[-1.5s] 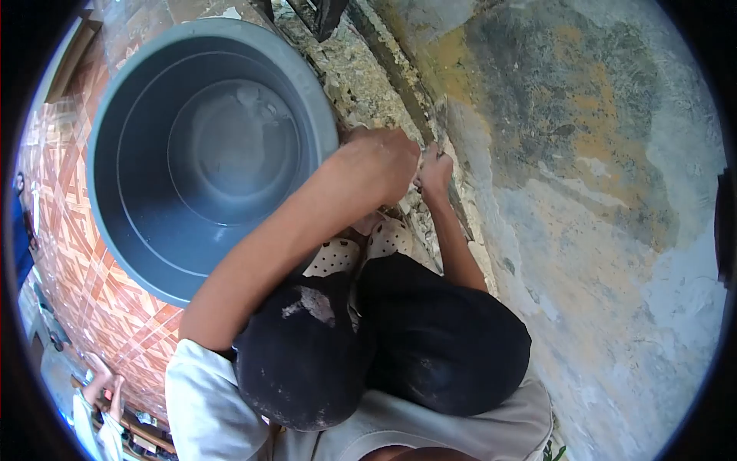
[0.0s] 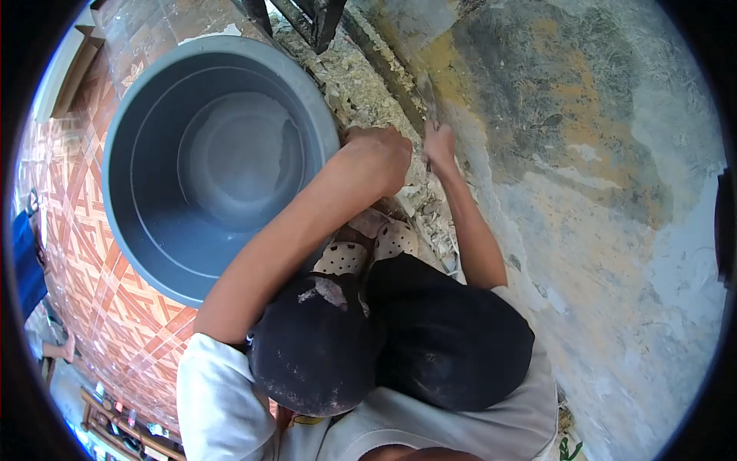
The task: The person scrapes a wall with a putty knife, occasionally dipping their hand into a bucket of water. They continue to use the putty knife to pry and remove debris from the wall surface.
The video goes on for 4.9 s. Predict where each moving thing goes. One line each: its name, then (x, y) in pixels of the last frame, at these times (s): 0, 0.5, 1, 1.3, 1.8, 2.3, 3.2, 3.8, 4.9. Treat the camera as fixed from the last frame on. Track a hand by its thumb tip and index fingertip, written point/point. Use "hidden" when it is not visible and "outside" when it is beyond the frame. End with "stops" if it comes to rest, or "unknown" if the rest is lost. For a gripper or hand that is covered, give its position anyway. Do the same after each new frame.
metal putty knife: (430, 104) (428, 117) (436, 149) (473, 157) hidden hidden (436, 182) (445, 130) (445, 140)
right hand: (425, 121)/(423, 142) (419, 123)/(419, 140) (424, 159)/(430, 153) (482, 182)/(490, 173) (465, 101)/(466, 93) (450, 107)/(448, 87) (439, 201)/(449, 198) (447, 145)/(452, 142) (437, 161)/(442, 159)

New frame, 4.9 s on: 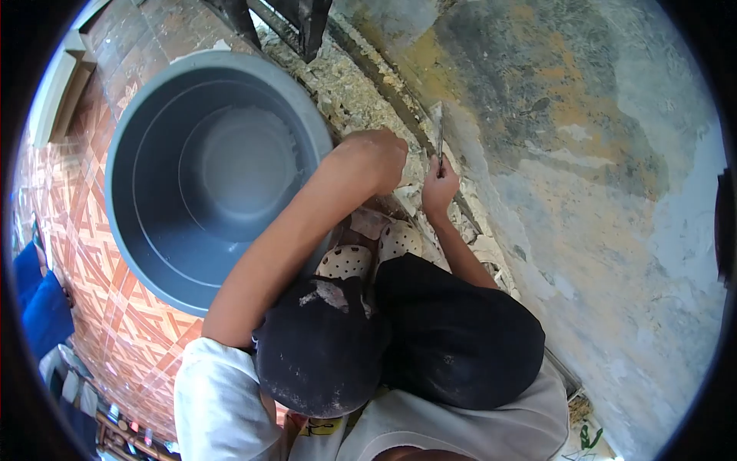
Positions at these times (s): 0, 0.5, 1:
metal putty knife: (439, 136) (427, 125) (433, 135)

